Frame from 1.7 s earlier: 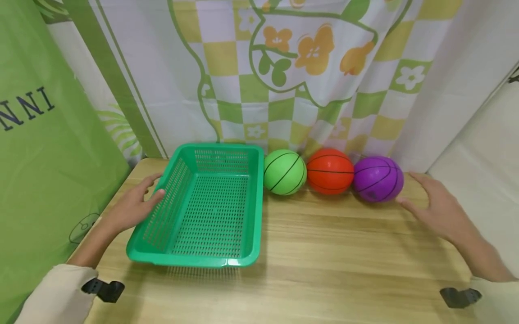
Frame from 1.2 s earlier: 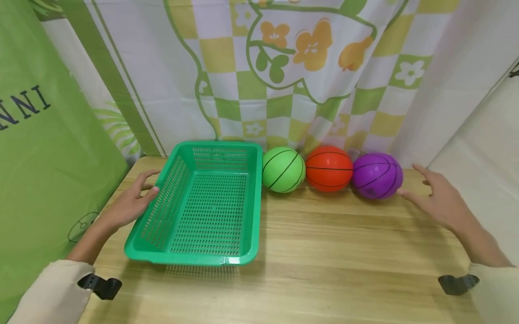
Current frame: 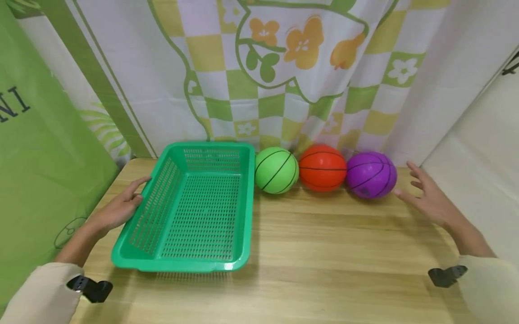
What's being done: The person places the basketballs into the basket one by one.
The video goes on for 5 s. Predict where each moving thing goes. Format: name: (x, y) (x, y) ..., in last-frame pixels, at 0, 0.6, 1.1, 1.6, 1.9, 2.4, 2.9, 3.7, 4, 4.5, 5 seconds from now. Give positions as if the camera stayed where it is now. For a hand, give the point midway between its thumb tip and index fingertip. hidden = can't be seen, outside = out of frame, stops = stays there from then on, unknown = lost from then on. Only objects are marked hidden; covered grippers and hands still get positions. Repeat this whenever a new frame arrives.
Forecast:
purple basketball: (371, 175) (371, 175) (371, 175) (371, 175) (371, 175) (372, 174) (373, 176) (383, 180) (388, 179) (389, 181) (383, 179)
right hand: (404, 174) (404, 173) (399, 173) (391, 166) (391, 165) (383, 166) (381, 167) (393, 171) (397, 172) (400, 174) (393, 171)

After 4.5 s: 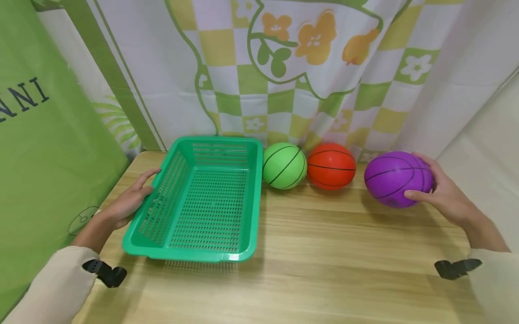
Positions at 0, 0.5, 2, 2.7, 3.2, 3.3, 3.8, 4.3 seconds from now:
purple basketball: (398, 179) (392, 177) (313, 173) (274, 178) (253, 185) (250, 185) (232, 189) (216, 198)
right hand: (410, 172) (403, 169) (324, 166) (285, 170) (264, 175) (261, 175) (240, 180) (222, 188)

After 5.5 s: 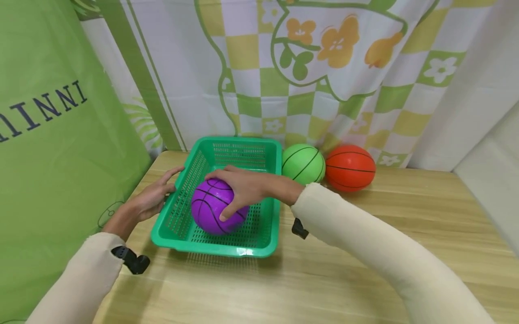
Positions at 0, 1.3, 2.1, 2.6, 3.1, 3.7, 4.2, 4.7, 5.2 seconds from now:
purple basketball: (220, 207) (199, 217) (201, 218) stops
right hand: (217, 197) (195, 210) (201, 209) (200, 208) (204, 201) (229, 195) (241, 193) (259, 196) (286, 187)

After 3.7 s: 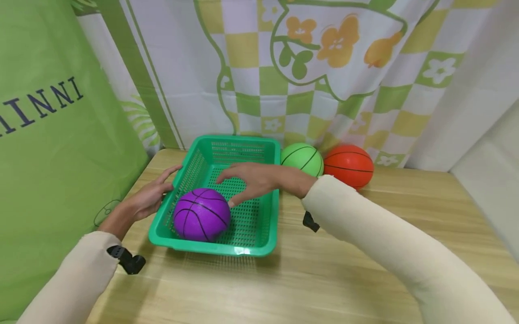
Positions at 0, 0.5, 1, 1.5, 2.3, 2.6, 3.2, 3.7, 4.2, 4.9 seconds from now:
right hand: (228, 194) (240, 193) (257, 195) (285, 187) (330, 179) (342, 178) (362, 174) (372, 170) (384, 169) (386, 169)

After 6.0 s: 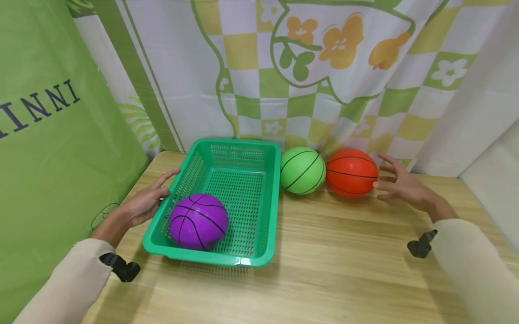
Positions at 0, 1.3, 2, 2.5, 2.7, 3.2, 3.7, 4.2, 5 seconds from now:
red-orange basketball: (351, 173) (351, 173) (368, 177) (378, 177) (381, 178) (385, 182) (378, 182) (364, 180) (342, 165)
right hand: (377, 169) (361, 164) (376, 168) (389, 167) (391, 167) (395, 170) (389, 169) (374, 166) (354, 150)

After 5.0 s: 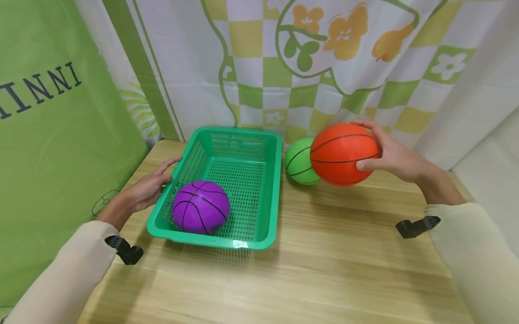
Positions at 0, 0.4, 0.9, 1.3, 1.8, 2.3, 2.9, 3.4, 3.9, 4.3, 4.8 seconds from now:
red-orange basketball: (345, 155) (328, 146) (305, 145) (293, 145) (268, 147) (248, 148) (235, 149) (227, 157) (221, 159) (219, 158) (217, 159)
right hand: (355, 142) (339, 135) (316, 134) (302, 134) (275, 136) (253, 136) (239, 137) (227, 146) (220, 148) (217, 148) (214, 146)

